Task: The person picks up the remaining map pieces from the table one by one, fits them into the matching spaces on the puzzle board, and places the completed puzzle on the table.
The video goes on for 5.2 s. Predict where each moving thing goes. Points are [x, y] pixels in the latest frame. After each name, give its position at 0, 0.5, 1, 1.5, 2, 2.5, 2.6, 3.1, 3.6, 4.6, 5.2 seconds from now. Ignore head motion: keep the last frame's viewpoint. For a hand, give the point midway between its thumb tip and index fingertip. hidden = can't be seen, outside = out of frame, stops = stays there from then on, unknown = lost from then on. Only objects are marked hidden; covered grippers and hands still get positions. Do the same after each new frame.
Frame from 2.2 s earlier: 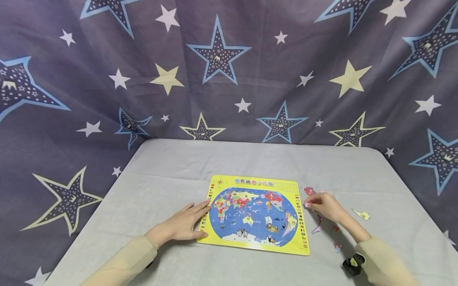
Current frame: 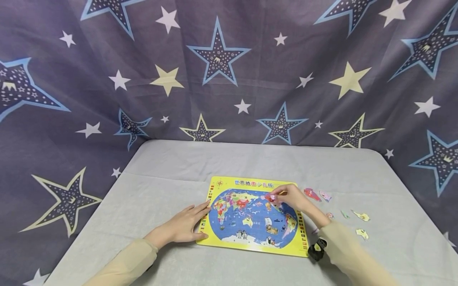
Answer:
small pink map piece: [273, 197] [266, 196] stops
right hand: [267, 196] [262, 195] [259, 195] [258, 195] [258, 196] [258, 196] [257, 196] [258, 196] [264, 195] [283, 193] [293, 192]

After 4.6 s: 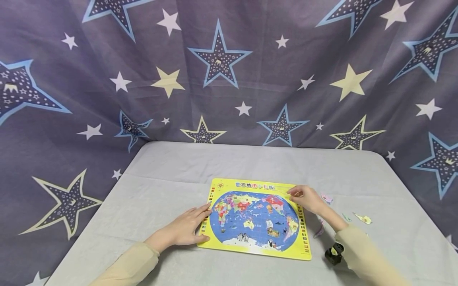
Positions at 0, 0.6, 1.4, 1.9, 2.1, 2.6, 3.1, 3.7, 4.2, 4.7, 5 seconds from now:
red map piece: hidden hidden [312, 194] [311, 194] [311, 195] [311, 195] [311, 196] [311, 195] [310, 195] [305, 194] [300, 193]
right hand: [284, 195] [294, 194] [303, 193] [304, 193] [305, 194] [305, 195] [305, 195] [306, 194] [305, 191] [302, 189] [296, 189]

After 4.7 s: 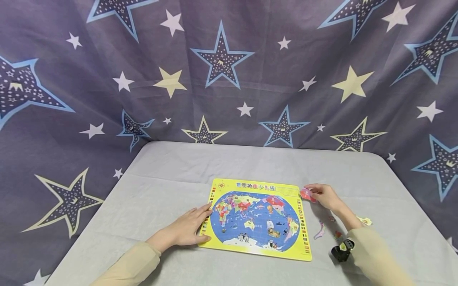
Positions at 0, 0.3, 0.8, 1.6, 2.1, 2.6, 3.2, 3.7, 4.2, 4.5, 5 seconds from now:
red map piece: [306, 195] [300, 194] [291, 195] [282, 195] [277, 198] [275, 199] stops
right hand: [303, 190] [296, 190] [287, 190] [279, 191] [274, 193] [271, 194] [269, 195] [268, 198] stops

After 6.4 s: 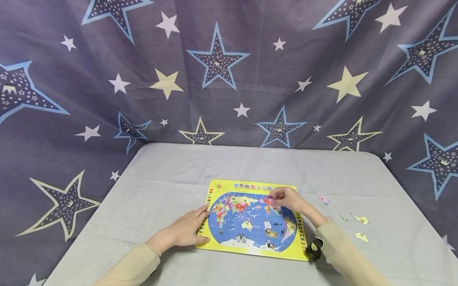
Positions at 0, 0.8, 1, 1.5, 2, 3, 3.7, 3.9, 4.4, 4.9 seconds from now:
right hand: [267, 199] [287, 196] [293, 195] [304, 194] [312, 196] [316, 198] stops

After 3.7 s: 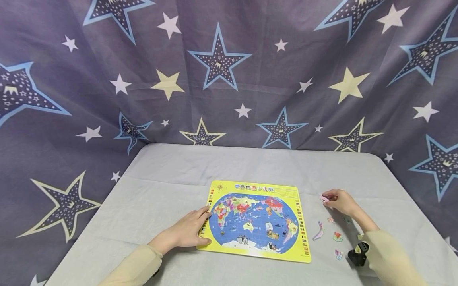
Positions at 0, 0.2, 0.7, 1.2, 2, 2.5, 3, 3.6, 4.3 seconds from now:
lilac map piece: [325, 199] [325, 199] [325, 199] [325, 199] [320, 200] [311, 201] [302, 201] [293, 202] [284, 204]
right hand: [318, 199] [318, 200] [318, 200] [317, 200] [315, 198] [305, 199] [295, 199] [287, 199] [280, 202]

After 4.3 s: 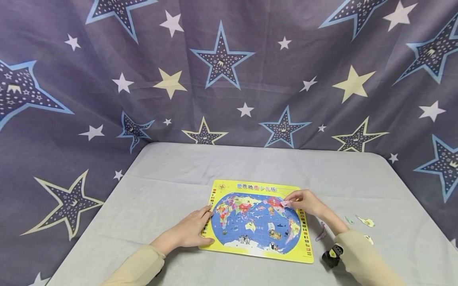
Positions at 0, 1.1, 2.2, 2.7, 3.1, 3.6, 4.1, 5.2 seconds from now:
right hand: [282, 201] [277, 205] stops

